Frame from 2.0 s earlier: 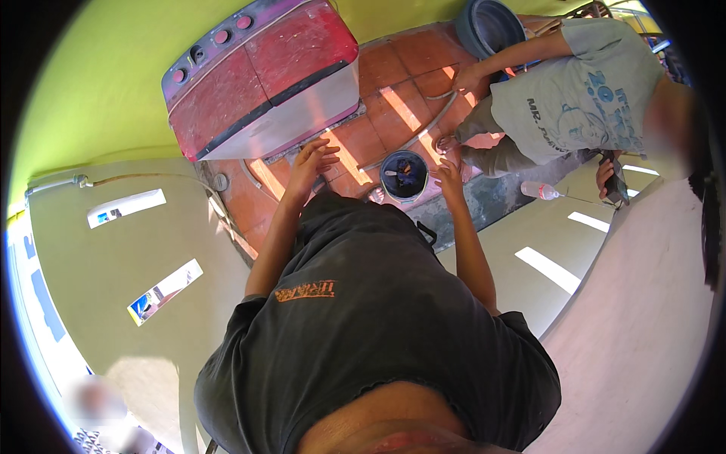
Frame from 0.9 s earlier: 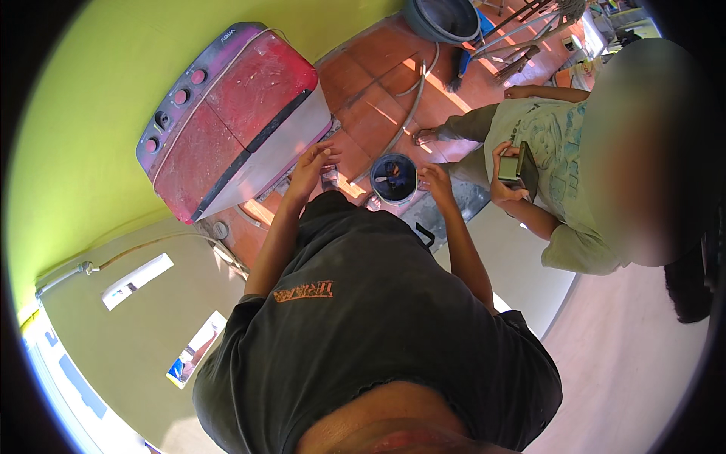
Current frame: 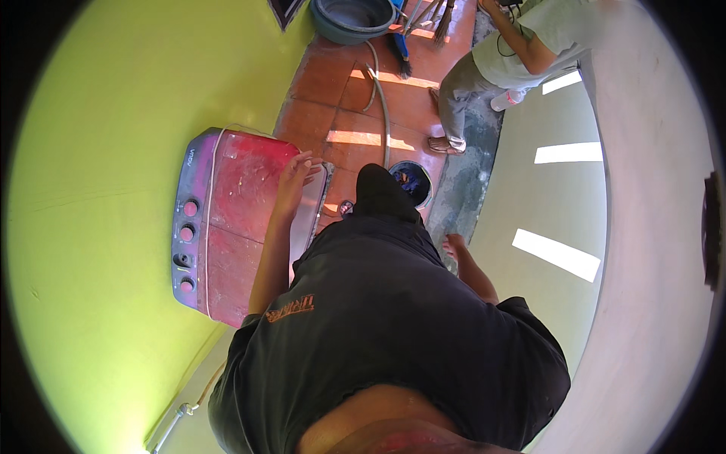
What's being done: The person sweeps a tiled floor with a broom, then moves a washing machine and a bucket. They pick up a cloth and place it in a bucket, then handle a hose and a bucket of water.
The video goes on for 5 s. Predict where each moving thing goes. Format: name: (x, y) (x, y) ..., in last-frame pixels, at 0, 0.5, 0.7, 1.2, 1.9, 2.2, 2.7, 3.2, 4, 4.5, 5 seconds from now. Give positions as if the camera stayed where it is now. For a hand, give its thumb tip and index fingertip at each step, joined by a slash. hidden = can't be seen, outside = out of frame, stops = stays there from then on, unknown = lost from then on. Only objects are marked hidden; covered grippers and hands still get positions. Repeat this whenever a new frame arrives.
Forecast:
left hand: (306, 163)/(311, 154) (347, 97)/(351, 93) (351, 74)/(355, 72) (388, 32)/(390, 33) outside outside outside outside outside outside outside
right hand: (443, 233)/(443, 235) (439, 198)/(442, 198) (452, 168)/(456, 167) (474, 143)/(475, 145) (482, 109)/(480, 112) (488, 102)/(493, 110) (541, 33)/(543, 38) (548, 12)/(548, 17) (533, 3)/(530, 10) (525, 10)/(524, 12) outside

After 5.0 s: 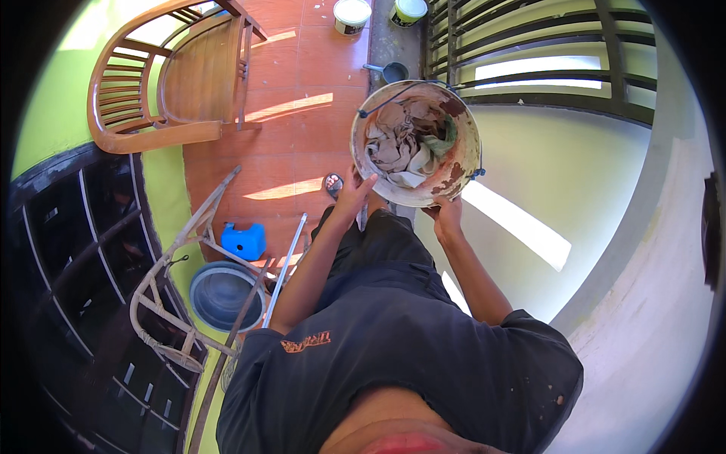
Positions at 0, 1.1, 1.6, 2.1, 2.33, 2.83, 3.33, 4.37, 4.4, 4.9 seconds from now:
white and orange paint bucket with rags: (415, 143) (271, 205) (273, 192) (262, 182) (263, 195) (294, 265) (362, 329) (342, 392) (341, 393) (328, 404)
white and orange paint bucket with plastic bottles: hidden (406, 145) (400, 128) (367, 86) (348, 72) (313, 62) (318, 74) (371, 181) (373, 185) (378, 224)
left hand: (374, 177)/(362, 163) (260, 262)/(253, 251) (276, 254)/(268, 247) (285, 239)/(276, 234) (292, 248)/(281, 243) (341, 283)/(336, 281) (399, 325)/(397, 317) (369, 383)/(367, 376) (367, 384)/(365, 377) (354, 398)/(353, 391)
right hand: (436, 197)/(442, 184) (402, 170)/(406, 169) (408, 153)/(410, 150) (390, 102)/(388, 103) (373, 78)/(371, 78) (355, 68)/(349, 65) (346, 73)/(341, 75) (399, 189)/(390, 186) (398, 194)/(390, 192) (404, 245)/(397, 232)

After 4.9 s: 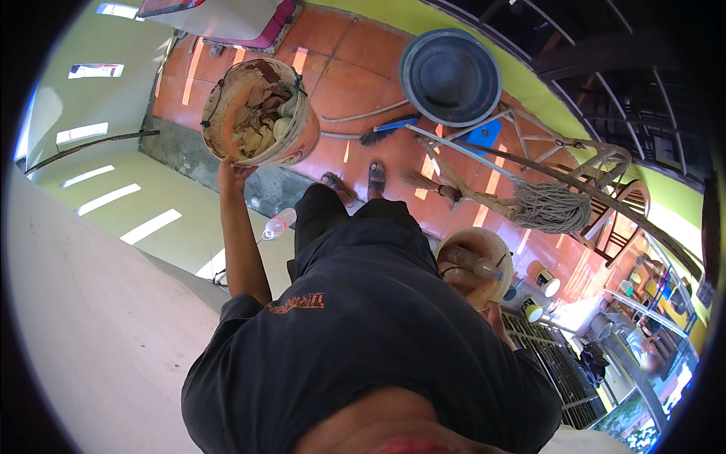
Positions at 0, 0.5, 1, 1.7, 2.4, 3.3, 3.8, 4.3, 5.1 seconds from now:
white and orange paint bucket with rags: (260, 113) (218, 93) (174, 99) (154, 71) (138, 73) (140, 24) (163, 9) (173, 11) (173, 14)
white and orange paint bucket with plastic bottles: (473, 268) (435, 244) (395, 153) (395, 9) outside (245, 21) (192, 49) (153, 71) (156, 60)
left hand: (234, 156)/(238, 154) (200, 133)/(206, 133) (169, 135)/(174, 132) (153, 100)/(162, 98) (137, 94)/(143, 93) (130, 43)/(134, 44) (152, 26)/(156, 26) (162, 28)/(163, 29) (170, 36)/(173, 38)
right hand: (485, 304)/(485, 295) (442, 292)/(446, 278) (400, 150)/(403, 145) (421, 42)/(423, 38) (282, 11)/(290, 14) (233, 29)/(239, 39) (166, 61)/(175, 69) (122, 77)/(132, 90) (124, 69)/(138, 73)

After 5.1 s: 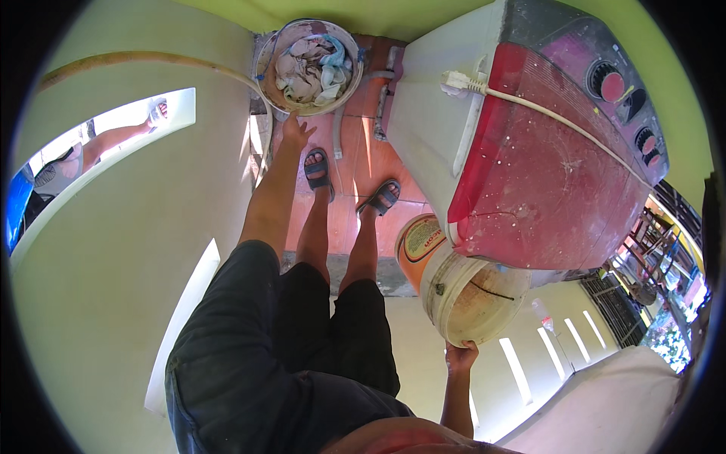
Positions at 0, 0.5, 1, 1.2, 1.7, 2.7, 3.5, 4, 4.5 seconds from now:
white and orange paint bucket with plastic bottles: (463, 283) (459, 310) (420, 308) (384, 299) (262, 213) (265, 72) (279, 78) stops
metal scraper with black handle: hidden hidden hidden hidden hidden hidden hidden (322, 58) (284, 77)
left hand: (299, 113)/(295, 109) (352, 233)/(354, 228) (357, 300)/(358, 267) (312, 299)/(303, 264) (190, 238)/(174, 197) (217, 84)/(213, 52) (287, 60)/(291, 57) (303, 63)/(300, 54) (268, 91)/(266, 86)
right hand: (465, 343)/(466, 323) (459, 348)/(463, 329) (446, 318)/(447, 292) (424, 307)/(422, 281) (365, 246)/(362, 202) (322, 114)/(332, 90) (331, 130)/(336, 105) (325, 127)/(338, 103) (325, 119)/(337, 97)

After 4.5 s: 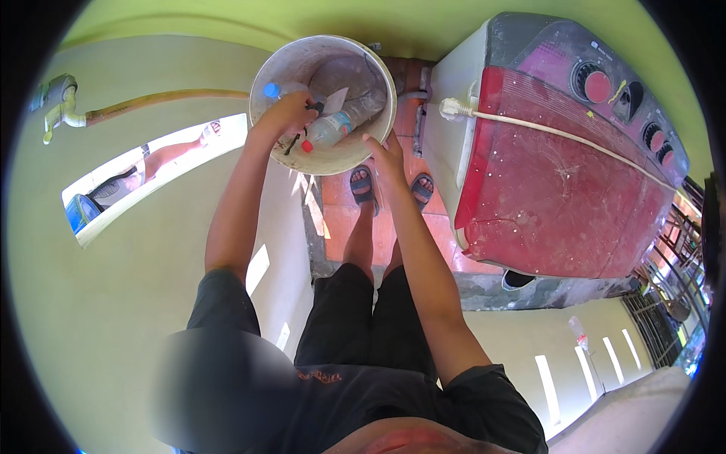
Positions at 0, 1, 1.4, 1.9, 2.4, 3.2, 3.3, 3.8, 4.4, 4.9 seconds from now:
metal scraper with black handle: (329, 103) (313, 121) (330, 117) hidden hidden (294, 172) (307, 191) (597, 236) (585, 237) (585, 237)
left hand: (315, 116)/(313, 111) (310, 136)/(316, 128) (309, 137)/(317, 129) (310, 134)/(314, 132) (320, 140)/(321, 138) (280, 161)/(281, 158) (280, 177)/(284, 173) (552, 218)/(561, 219) (413, 306)/(416, 301) (317, 291)/(316, 284)
right hand: (368, 140)/(378, 120) (405, 234)/(408, 226) (401, 237)/(405, 229) (401, 237)/(405, 229) (410, 239)/(414, 231) (428, 297)/(436, 293) (420, 322)/(426, 320) (441, 325)/(444, 319) (506, 327)/(507, 322) (520, 289)/(519, 277)

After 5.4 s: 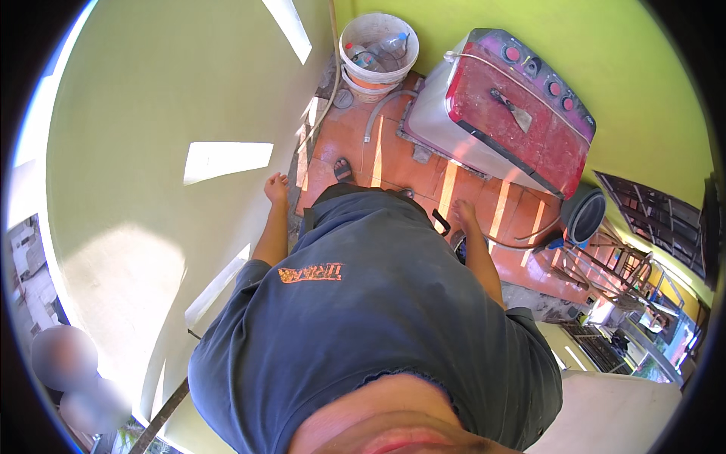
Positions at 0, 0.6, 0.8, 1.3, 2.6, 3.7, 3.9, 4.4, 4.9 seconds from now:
small black bucket with yellow-green handle: (459, 246) (459, 246) (459, 246) (459, 246) (459, 246) (459, 246) (463, 247) (495, 272) (542, 301)
left hand: (279, 176)/(279, 173) (294, 113)/(296, 110) (289, 116)/(292, 113) (281, 120)/(283, 117) (447, 200)/(449, 195) (453, 225)/(453, 225) (442, 229)/(441, 228) (468, 252)/(469, 251) (512, 300)/(512, 295)
right hand: (455, 198)/(454, 198) (426, 226)/(427, 225) (428, 222)/(428, 223) (424, 202)/(424, 202) (426, 333)/(423, 331) (443, 270)/(442, 274) (440, 258)/(437, 261) (476, 268)/(475, 267) (513, 301)/(512, 297)

